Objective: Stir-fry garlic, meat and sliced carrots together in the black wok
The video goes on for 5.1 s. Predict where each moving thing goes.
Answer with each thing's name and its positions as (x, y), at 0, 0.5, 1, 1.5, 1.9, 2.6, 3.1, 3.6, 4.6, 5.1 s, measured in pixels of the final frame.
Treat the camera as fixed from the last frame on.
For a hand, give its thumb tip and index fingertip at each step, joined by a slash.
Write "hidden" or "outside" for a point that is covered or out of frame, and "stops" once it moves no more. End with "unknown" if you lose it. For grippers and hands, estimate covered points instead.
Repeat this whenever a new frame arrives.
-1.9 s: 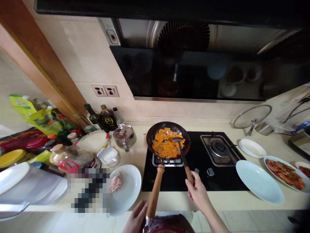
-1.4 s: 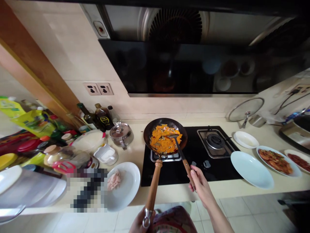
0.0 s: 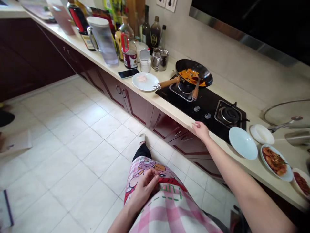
metal spatula with wooden handle: (197, 89) (197, 89) (197, 89) (197, 89) (197, 89) (197, 89) (197, 89) (197, 89) (209, 73) (219, 60)
sliced carrots with garlic: (191, 77) (191, 77) (191, 77) (191, 77) (191, 77) (191, 77) (191, 77) (191, 77) (191, 77) (194, 58)
left hand: (160, 174)/(159, 177) (146, 161)/(147, 164) (148, 156)/(148, 160) (146, 155)/(146, 160) (146, 155)/(146, 159) (146, 155)/(147, 160) (146, 155)/(147, 159) (155, 121)/(156, 125) (160, 79)/(162, 87) (167, 81)/(168, 89)
right hand: (192, 125)/(194, 123) (194, 109)/(197, 106) (194, 109)/(196, 107) (194, 109)/(196, 107) (194, 109)/(197, 107) (194, 109)/(196, 107) (194, 109)/(196, 107) (198, 111)/(197, 111) unknown

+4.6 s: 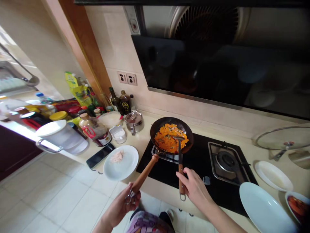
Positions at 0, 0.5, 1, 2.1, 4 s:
metal spatula with wooden handle: (187, 167) (193, 167) (197, 134) (168, 156) (170, 144)
left hand: (133, 183)/(138, 191) (143, 180)/(147, 184) (143, 181)/(148, 185) (142, 181)/(147, 184) (139, 186)/(145, 190)

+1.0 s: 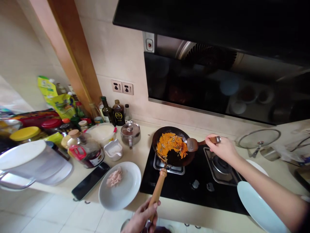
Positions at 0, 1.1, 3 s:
metal spatula with wooden handle: (202, 143) (184, 169) (184, 157)
left hand: (157, 202)/(160, 205) (156, 202)/(159, 203) (154, 210)/(158, 213)
right hand: (204, 140)/(203, 142) (191, 174)/(185, 175) (192, 156)/(187, 157)

